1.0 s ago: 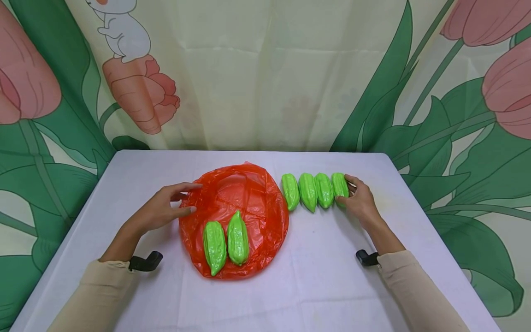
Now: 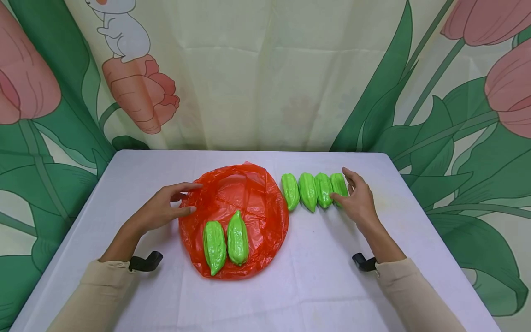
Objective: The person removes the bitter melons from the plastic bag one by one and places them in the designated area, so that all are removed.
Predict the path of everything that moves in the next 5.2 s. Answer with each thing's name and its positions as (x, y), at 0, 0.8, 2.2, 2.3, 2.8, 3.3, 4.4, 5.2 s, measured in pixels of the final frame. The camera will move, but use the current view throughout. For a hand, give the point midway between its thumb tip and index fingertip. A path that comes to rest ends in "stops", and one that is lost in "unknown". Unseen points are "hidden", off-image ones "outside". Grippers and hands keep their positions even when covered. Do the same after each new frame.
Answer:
green bitter melon: (237, 240) (237, 240) (237, 240) (237, 240) (237, 239) (238, 238) (257, 218) (284, 201)
right hand: (342, 181) (307, 191) (244, 228) (240, 231) (235, 236) (236, 237) (256, 216) (285, 201)

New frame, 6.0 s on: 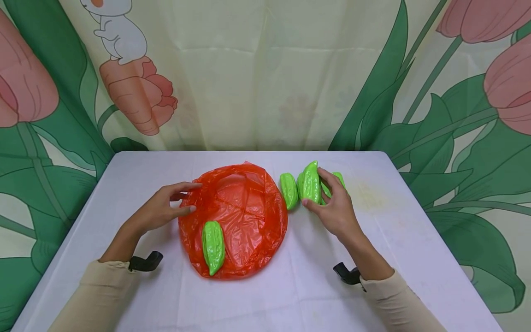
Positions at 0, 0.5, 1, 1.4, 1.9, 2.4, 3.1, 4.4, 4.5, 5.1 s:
green bitter melon: (311, 186) (329, 180) (344, 177) (352, 176) (356, 181) (356, 186) (352, 190) stops
right hand: (314, 185) (334, 177) (350, 176) (358, 175) (362, 179) (361, 185) (358, 188) (343, 178) (339, 179) (314, 184)

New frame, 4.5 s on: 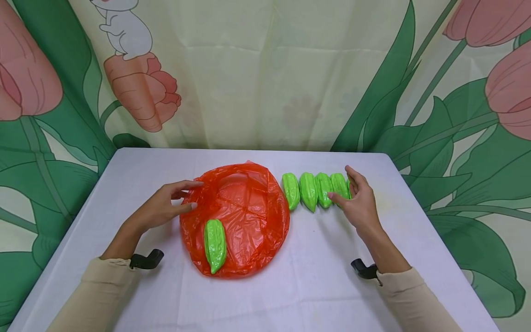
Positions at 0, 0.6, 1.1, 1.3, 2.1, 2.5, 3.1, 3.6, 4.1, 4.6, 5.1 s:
green bitter melon: (215, 244) (215, 244) (215, 244) (215, 244) (215, 244) (215, 244) (215, 244) (215, 244) (214, 244) (215, 242) (223, 233)
right hand: (343, 180) (317, 185) (297, 196) (288, 201) (253, 216) (237, 222) (216, 234) (212, 240) (212, 242) (214, 239) (221, 228)

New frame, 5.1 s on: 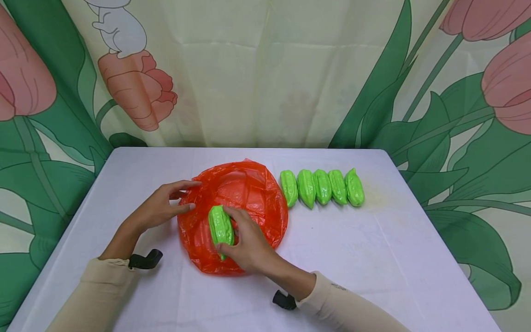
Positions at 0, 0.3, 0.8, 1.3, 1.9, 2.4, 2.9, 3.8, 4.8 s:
green bitter melon: (222, 231) (230, 224) (248, 212) (267, 200) (289, 188) (309, 180) (326, 176) (352, 173) (372, 176)
right hand: (220, 227) (229, 221) (248, 208) (269, 197) (293, 185) (314, 177) (333, 173) (359, 171) (380, 172)

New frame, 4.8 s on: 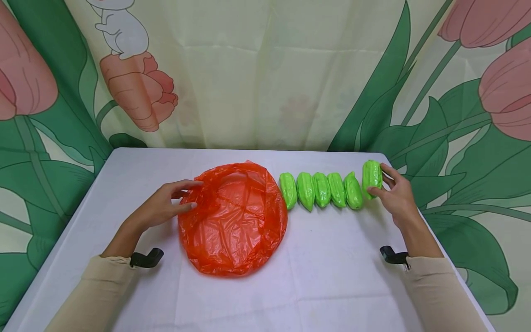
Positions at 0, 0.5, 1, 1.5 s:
green bitter melon: (372, 179) (371, 186) (369, 190) (369, 190)
right hand: (379, 175) (379, 183) (375, 186) (375, 186)

